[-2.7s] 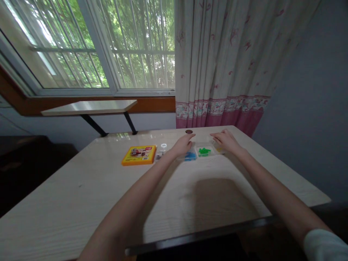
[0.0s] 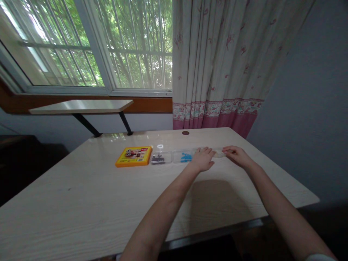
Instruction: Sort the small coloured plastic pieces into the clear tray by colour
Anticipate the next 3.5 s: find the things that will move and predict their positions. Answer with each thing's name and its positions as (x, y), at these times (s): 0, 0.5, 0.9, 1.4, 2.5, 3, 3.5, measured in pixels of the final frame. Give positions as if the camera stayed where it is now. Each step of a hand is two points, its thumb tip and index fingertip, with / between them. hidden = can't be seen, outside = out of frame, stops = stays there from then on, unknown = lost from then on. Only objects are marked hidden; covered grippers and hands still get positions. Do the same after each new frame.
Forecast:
yellow toy box: (134, 156) (134, 156) (134, 156) (134, 156) (136, 155) (137, 148) (146, 136)
left hand: (213, 162)/(215, 153) (216, 162)/(216, 154) (215, 163)/(216, 152) (165, 153)/(167, 149) (135, 161)/(134, 152) (136, 149)/(133, 147) (141, 140)/(136, 133)
right hand: (225, 152)/(222, 152) (225, 153)/(222, 153) (225, 153)/(222, 152) (220, 152)/(217, 152) (184, 161)/(180, 158) unknown

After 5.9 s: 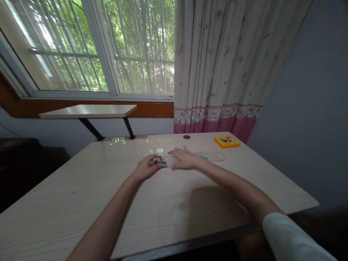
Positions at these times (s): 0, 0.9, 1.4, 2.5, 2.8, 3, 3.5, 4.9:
clear box of dark pieces: (162, 162) (171, 159) (242, 153) (230, 148) stops
clear box of blue pieces: (182, 161) (182, 161) (182, 161) (184, 160) (182, 158) (186, 160) (216, 156) (240, 155)
clear box of green pieces: (204, 157) (204, 157) (204, 157) (204, 157) (204, 157) (204, 157) (204, 157) (197, 160)
right hand: (172, 168)/(169, 153) (178, 167)/(174, 152) (243, 157)/(241, 149) (236, 152)/(230, 145) (218, 149)/(214, 143) (195, 171)/(189, 147) (217, 161)/(213, 148) (201, 169)/(195, 153)

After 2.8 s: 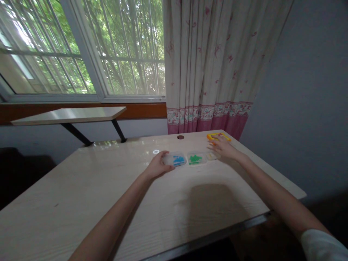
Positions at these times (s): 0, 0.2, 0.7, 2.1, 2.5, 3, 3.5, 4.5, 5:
clear box of blue pieces: (176, 159) (179, 161) (209, 155) (233, 153) stops
clear box of green pieces: (196, 158) (196, 158) (196, 158) (190, 161) (183, 168) (232, 170) (243, 164) stops
clear box of yellow pieces: (212, 156) (212, 156) (212, 156) (212, 156) (212, 156) (212, 156) (212, 156) (195, 162) (230, 173)
left hand: (173, 167)/(169, 153) (175, 170)/(171, 153) (179, 177)/(178, 160) (178, 170)/(176, 161) (184, 168)/(181, 162) (188, 173)/(187, 169) (198, 165)/(197, 159) (194, 171)/(189, 158) (170, 173)/(171, 168)
right hand: (212, 148)/(208, 142) (189, 172)/(182, 148) (211, 160)/(207, 147) (196, 169)/(189, 153) (189, 175)/(187, 153) (238, 164)/(232, 160) (245, 160)/(244, 162) (203, 163)/(203, 159) (236, 172)/(236, 165)

